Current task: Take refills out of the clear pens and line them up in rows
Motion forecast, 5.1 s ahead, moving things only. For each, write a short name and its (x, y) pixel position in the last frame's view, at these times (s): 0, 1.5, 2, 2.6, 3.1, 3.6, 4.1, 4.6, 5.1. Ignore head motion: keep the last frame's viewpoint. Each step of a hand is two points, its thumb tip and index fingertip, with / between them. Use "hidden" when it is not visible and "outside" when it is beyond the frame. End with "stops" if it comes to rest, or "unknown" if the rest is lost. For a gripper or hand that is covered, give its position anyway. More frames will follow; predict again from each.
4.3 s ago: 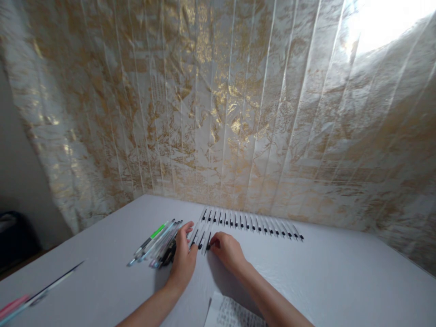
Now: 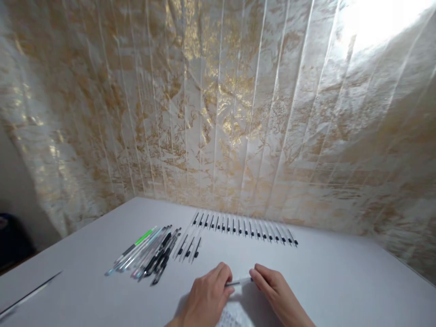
clear pen barrel: (236, 282) (235, 276) (231, 275) (216, 268) (206, 251) (203, 253) (203, 249) stops
black ink refill: hidden hidden hidden (264, 266) (207, 257) (205, 259) (204, 255) stops
left hand: (225, 290)/(231, 291) (220, 274)/(223, 289) (227, 279)/(233, 274) (201, 281)/(210, 268) (200, 279)/(203, 260) (191, 273)/(201, 269) (193, 269)/(205, 267) (195, 267)/(206, 263) (191, 268)/(198, 259)
right hand: (248, 269)/(261, 287) (252, 266)/(254, 277) (249, 268)/(245, 268) (278, 236)/(277, 248) (222, 249)/(217, 239) (214, 261)/(206, 251) (215, 262)/(203, 254) (214, 260)/(202, 253) (216, 260)/(205, 250)

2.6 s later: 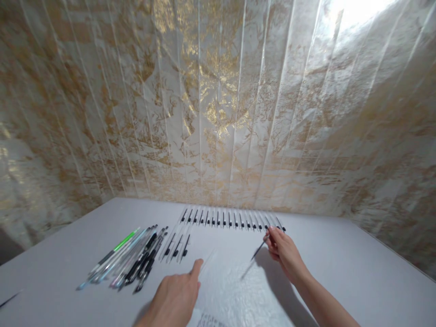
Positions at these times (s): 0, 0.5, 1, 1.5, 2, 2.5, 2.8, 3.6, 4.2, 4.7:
clear pen barrel: (206, 264) (194, 249) (192, 251) (192, 247) (191, 245) stops
black ink refill: (254, 257) (196, 255) (194, 257) (193, 253) (192, 251) (191, 252) (192, 250) stops
left hand: (190, 281)/(200, 265) (189, 278)/(192, 258) (179, 273)/(191, 267) (182, 268)/(194, 264) (184, 266)/(195, 260) (179, 268)/(187, 258) (181, 264)/(187, 257) (179, 261)/(185, 259) (185, 261)/(192, 245) (182, 265)/(190, 234)
right hand: (266, 226)/(266, 238) (212, 244)/(207, 235) (204, 257)/(195, 248) (204, 259)/(192, 252) (204, 257)/(191, 251) (206, 256)/(193, 247) (205, 256)/(193, 248) (205, 256)/(192, 248) (208, 248)/(199, 241) (193, 274)/(184, 260)

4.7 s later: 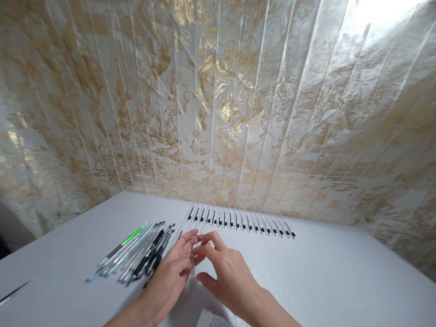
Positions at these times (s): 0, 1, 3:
left hand: (192, 265)/(199, 232) (218, 276)/(216, 283) unknown
right hand: (202, 274)/(193, 259) (211, 245)/(210, 237) (205, 233)/(197, 233)

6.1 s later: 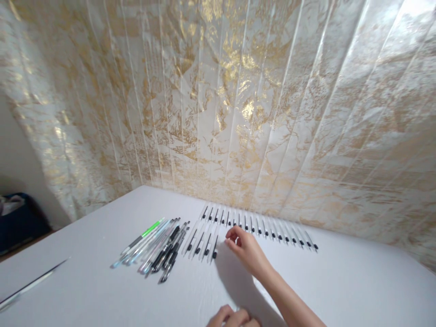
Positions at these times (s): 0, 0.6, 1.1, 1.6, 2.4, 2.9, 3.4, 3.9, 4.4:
clear pen barrel: hidden hidden (201, 242) (246, 279) (247, 290) (250, 288) (243, 275) (246, 279) (247, 281)
small black pen end cap: hidden hidden hidden (268, 275) (268, 285) (268, 284) (278, 268) hidden hidden
right hand: (229, 240)/(227, 239) (281, 307)/(283, 308) (290, 287)/(287, 300) (267, 267)/(277, 289) (266, 275)/(279, 297) (266, 272)/(279, 295) (280, 272)/(277, 275) (267, 280)/(260, 278) (271, 278)/(263, 277)

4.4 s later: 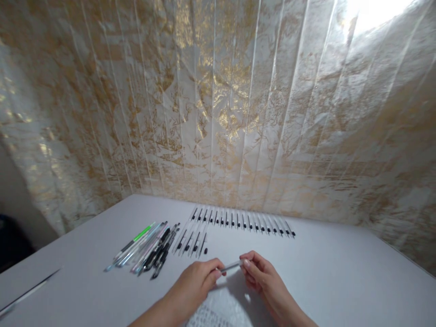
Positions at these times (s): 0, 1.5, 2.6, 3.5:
clear pen barrel: (228, 267) (210, 249) (207, 246) (206, 244)
left hand: (221, 274)/(227, 282) (200, 269)/(205, 259) (198, 260)/(202, 252) (198, 260)/(203, 250)
right hand: (246, 260)/(243, 263) (220, 266)/(217, 252) (209, 262)/(212, 250) (219, 258)/(212, 245)

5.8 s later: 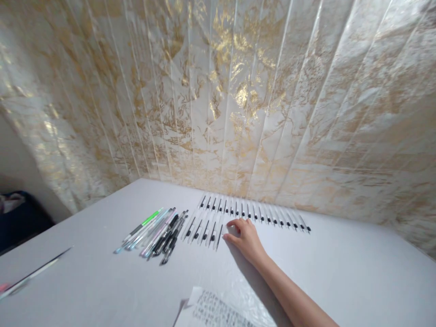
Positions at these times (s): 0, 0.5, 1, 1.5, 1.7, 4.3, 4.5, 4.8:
small black pen end cap: hidden hidden hidden (231, 233) (231, 233) (219, 242) stops
right hand: (227, 234)/(228, 229) (228, 233)/(227, 228) (238, 223)/(238, 219) (233, 236)/(235, 231) (234, 237)/(234, 233) (227, 242)/(213, 239) stops

